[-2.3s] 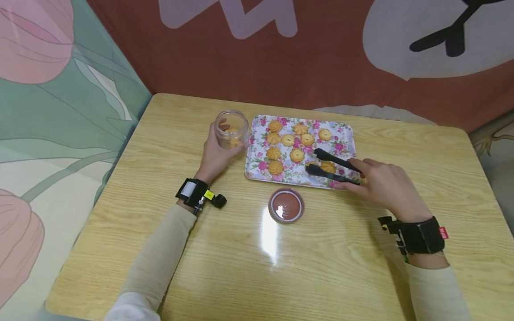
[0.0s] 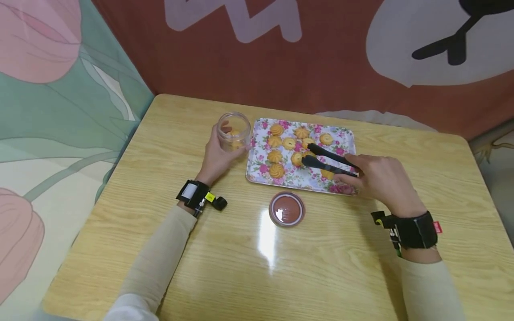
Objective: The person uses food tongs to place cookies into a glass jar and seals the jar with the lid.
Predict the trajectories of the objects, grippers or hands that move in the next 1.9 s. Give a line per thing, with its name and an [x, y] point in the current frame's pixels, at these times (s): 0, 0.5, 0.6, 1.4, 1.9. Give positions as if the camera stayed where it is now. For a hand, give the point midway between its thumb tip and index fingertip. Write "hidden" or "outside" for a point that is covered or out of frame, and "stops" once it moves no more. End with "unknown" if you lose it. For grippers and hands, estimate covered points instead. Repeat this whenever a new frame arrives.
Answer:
black food tongs: [333, 163] [321, 152] [319, 151] [297, 133] [275, 126]
round golden cookie: [308, 154] [295, 144] [293, 143] [271, 125] [250, 118]
right hand: [342, 172] [331, 161] [329, 160] [309, 145] [288, 136]

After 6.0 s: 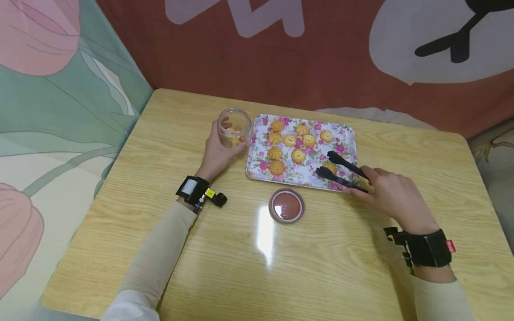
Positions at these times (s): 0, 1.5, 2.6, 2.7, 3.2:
black food tongs: [346, 175] [346, 178] [344, 175] [344, 173] [331, 158]
round golden cookie: [329, 168] [330, 168] [327, 166] [326, 163] [312, 147]
right hand: [359, 184] [357, 194] [357, 193] [357, 191] [345, 175]

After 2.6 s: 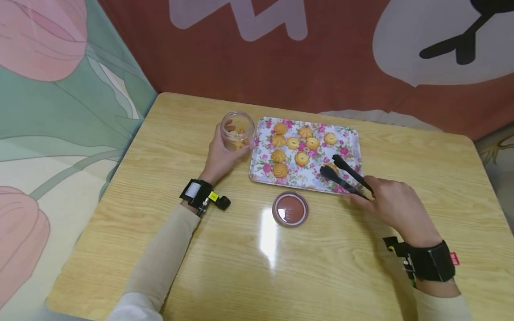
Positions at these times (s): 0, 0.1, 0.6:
black food tongs: [349, 178] [349, 175] [335, 161]
round golden cookie: [331, 169] [330, 166] [316, 149]
right hand: [362, 196] [362, 194] [350, 178]

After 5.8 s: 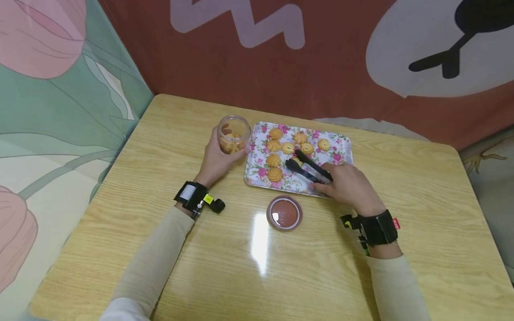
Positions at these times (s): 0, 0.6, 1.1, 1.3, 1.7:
black food tongs: [311, 169] [312, 168] [310, 164] [306, 161] [303, 158]
round golden cookie: [296, 162] [296, 160] [294, 155] [291, 152] [287, 150]

